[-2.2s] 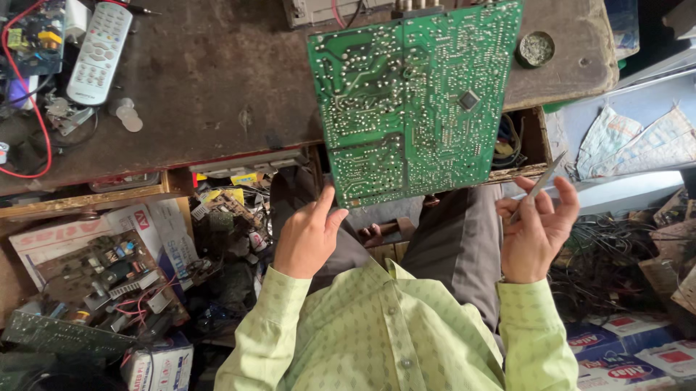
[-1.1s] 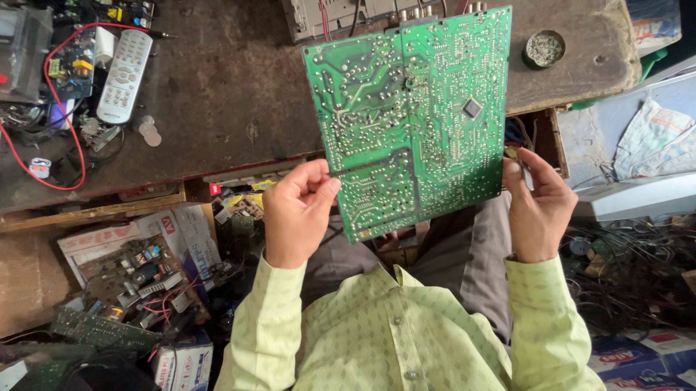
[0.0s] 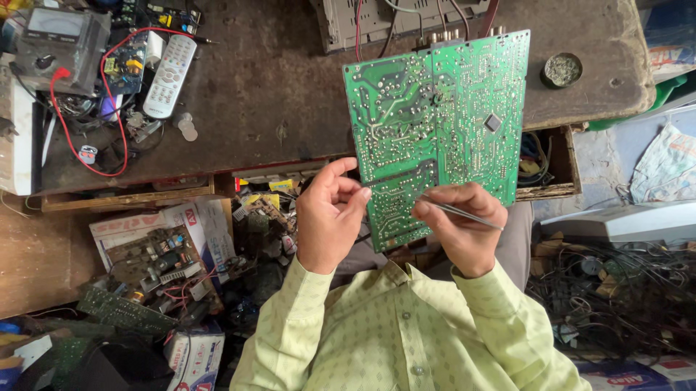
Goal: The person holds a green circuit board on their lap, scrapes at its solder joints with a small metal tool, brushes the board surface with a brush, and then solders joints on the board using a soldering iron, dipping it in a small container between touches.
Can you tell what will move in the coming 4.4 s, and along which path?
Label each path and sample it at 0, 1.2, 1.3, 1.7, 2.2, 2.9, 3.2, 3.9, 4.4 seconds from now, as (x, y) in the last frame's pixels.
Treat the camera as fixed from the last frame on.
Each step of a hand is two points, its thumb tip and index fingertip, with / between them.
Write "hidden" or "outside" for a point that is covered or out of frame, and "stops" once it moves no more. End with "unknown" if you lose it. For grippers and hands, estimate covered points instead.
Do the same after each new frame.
metal tweezers: (461, 213) (440, 198) (447, 198) (430, 180) (426, 195) (428, 194) (427, 193) (417, 192) (427, 204)
left hand: (367, 190)/(356, 162) (359, 189)/(349, 155) (359, 190)/(347, 154) (364, 190)/(352, 149) (365, 190)/(355, 148) (365, 190)/(354, 148) (366, 190)/(354, 148) stops
right hand: (424, 205)/(438, 203) (418, 192)/(435, 190) (419, 185)/(437, 187) (406, 162)/(422, 169) (404, 170)/(420, 180) (405, 169)/(421, 178) (407, 167)/(423, 179) (400, 173)/(414, 184) (405, 180)/(418, 189)

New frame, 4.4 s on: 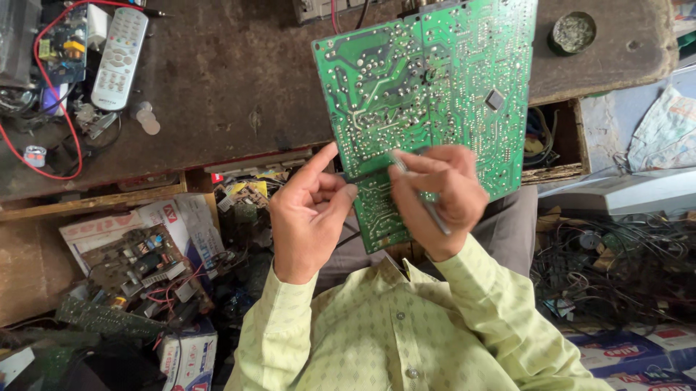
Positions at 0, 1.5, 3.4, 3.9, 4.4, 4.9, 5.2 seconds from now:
large green circuit board: (430, 117) (421, 117) (416, 118) (410, 120) stops
metal tweezers: (422, 195) (450, 174) hidden hidden hidden hidden hidden
left hand: (353, 188)/(337, 141) (344, 187)/(330, 145) (342, 187)/(326, 146) (331, 183)/(316, 144) stops
right hand: (397, 170)/(411, 181) (428, 151)/(448, 168) unknown

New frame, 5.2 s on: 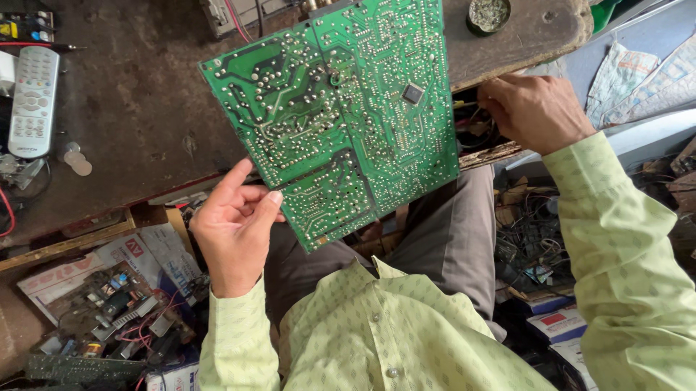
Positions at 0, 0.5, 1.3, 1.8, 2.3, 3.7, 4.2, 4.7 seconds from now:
large green circuit board: (344, 119) (339, 119) (340, 115) (339, 113) (341, 113) (363, 118) stops
yellow toothbrush: hidden hidden (475, 105) (506, 112) (540, 120) (386, 122) (361, 132) (383, 50)
left hand: (275, 194)/(253, 158) (258, 171)/(256, 147) (257, 158)/(253, 131) (256, 156)/(252, 132) (258, 158)/(254, 134) (295, 176)/(279, 132) stops
right hand: (486, 108)/(484, 100) (459, 156)/(452, 148) (484, 111)/(482, 102) (466, 117)/(467, 102) (562, 133)/(569, 126) (386, 188)/(373, 171) (382, 178)/(375, 158) (366, 116)/(353, 88)

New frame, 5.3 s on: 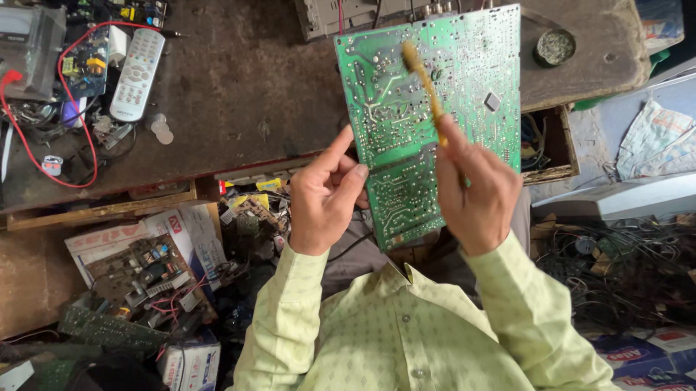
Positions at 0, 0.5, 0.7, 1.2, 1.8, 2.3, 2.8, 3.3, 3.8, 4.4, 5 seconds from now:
large green circuit board: (433, 124) (436, 125) (438, 125) (446, 126) (435, 124) (428, 122) (421, 122) (418, 122) stops
yellow toothbrush: (433, 98) (395, 136) (403, 129) (412, 149) (528, 147) (454, 138) (398, 171) (460, 100) (330, 157) (454, 166) (499, 148)
left hand: (362, 169)/(354, 127) (367, 173)/(358, 131) (372, 174)/(362, 130) (383, 173)/(372, 125) (363, 171)/(352, 129) (352, 165)/(344, 127) (346, 168)/(337, 131) (343, 168)/(336, 133) (341, 167)/(333, 133) (345, 169)/(329, 125) (342, 165)/(329, 126)
right hand: (425, 165)/(424, 131) (415, 177)/(414, 152) (421, 176)/(421, 153) (426, 179)/(425, 154) (523, 193)/(535, 171) (452, 188)/(449, 172) (442, 186)/(437, 172) (454, 155)/(453, 131) (388, 206)/(381, 179) (447, 208)/(445, 193) (463, 198)/(463, 183)

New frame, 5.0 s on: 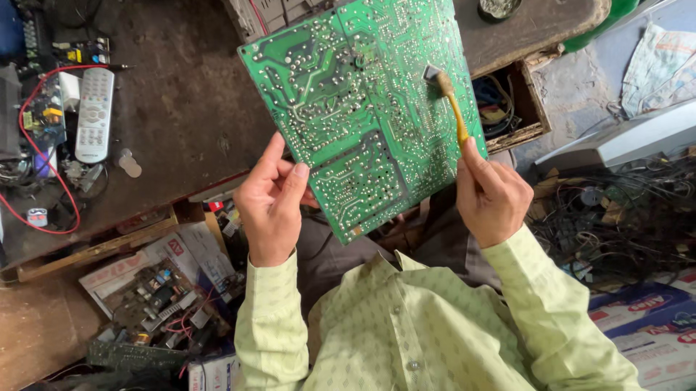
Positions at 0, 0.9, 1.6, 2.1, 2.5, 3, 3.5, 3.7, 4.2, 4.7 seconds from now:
yellow toothbrush: (459, 119) (461, 125) (510, 105) (503, 181) (425, 206) (509, 172) (397, 60) (325, 115) (388, 48) (350, 112)
left hand: (303, 167)/(283, 130) (308, 171)/(289, 134) (295, 168)/(277, 133) (294, 167)/(278, 132) (296, 166)/(279, 127) (300, 165)/(284, 125) (313, 172)/(290, 125) (314, 171)/(293, 127) stops
right hand: (433, 177)/(429, 163) (457, 174)/(454, 158) (512, 139)/(513, 117) (515, 200)/(513, 180) (441, 219)/(444, 218) (506, 204)/(507, 188) (401, 123)/(394, 91) (364, 161)/(346, 140) (394, 120)/(381, 85) (378, 151)/(365, 128)

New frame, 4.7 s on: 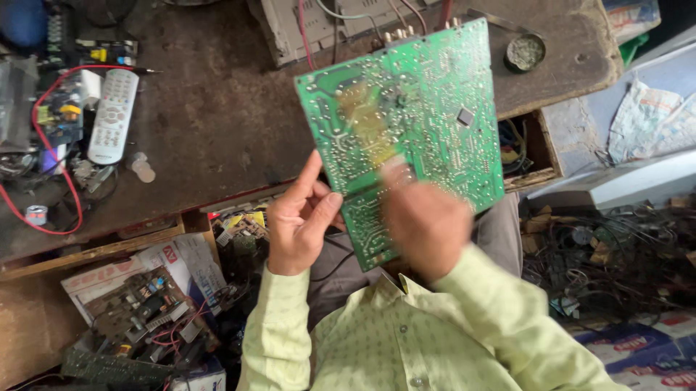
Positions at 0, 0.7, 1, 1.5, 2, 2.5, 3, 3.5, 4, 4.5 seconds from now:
large green circuit board: (405, 141) (396, 130) (405, 128) stops
yellow toothbrush: (377, 141) (553, 23) (531, 24) stops
left hand: (336, 198)/(319, 152) (314, 176)/(298, 149) (293, 207)/(282, 190) (290, 248)/(281, 220) (207, 196)/(208, 194) (195, 187)/(197, 183) (191, 167)/(182, 184) (143, 154)/(155, 183) (113, 195)/(133, 231) (153, 174)/(163, 194)
right hand: (401, 180)/(393, 158) (582, 9)/(596, 9) (564, 189)/(569, 179) (446, 243)/(462, 232) (526, 215)/(532, 200) (628, 252)/(643, 247) (512, 227)/(542, 232) (403, 265)/(419, 266) (483, 259)/(477, 250) (577, 200)/(578, 190)

